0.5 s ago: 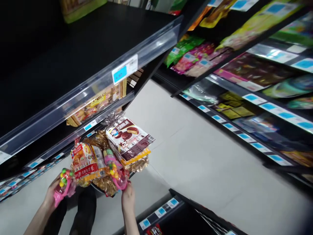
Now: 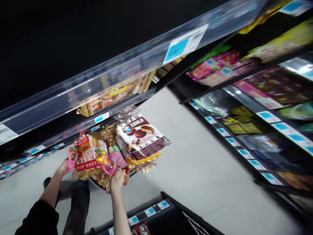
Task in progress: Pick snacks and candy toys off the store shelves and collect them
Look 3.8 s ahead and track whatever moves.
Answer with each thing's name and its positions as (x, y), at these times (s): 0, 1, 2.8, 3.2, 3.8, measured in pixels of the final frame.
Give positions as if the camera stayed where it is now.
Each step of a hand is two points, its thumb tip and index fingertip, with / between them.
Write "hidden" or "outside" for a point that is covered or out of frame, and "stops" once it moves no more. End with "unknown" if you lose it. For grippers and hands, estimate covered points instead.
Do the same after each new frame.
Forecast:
pink candy bottle toy: (105, 163) (117, 152) (59, 184) (61, 185) (55, 190)
pink candy bottle toy: (72, 170) (78, 163) (53, 187) (55, 187) (50, 191)
red and white bread bag: (86, 155) (86, 155) (86, 155) (86, 155) (79, 143)
right hand: (119, 166)/(112, 166) (125, 156)/(126, 156) (100, 137)/(102, 132) (101, 138)/(105, 132) (79, 140)/(89, 134)

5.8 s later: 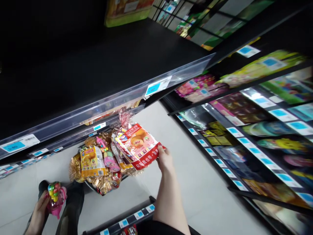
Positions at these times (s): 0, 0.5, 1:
right hand: (157, 144)/(156, 146) (123, 168)/(128, 170) (92, 167)/(101, 168)

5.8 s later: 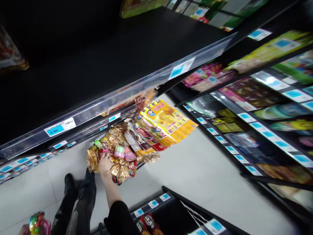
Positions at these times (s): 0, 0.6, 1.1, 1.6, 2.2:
right hand: (101, 157)/(104, 153) (81, 219)/(83, 198) unknown

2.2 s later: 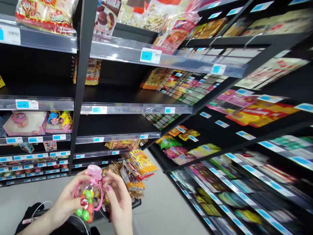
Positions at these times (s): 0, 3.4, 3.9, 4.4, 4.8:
blue candy bottle toy with pink tag: (53, 119) (45, 127) (30, 171) (27, 175) (22, 161)
left hand: (86, 200)/(91, 178) (43, 126)/(46, 127) (31, 161)/(32, 165) (29, 164)/(34, 166) outside/(29, 150)

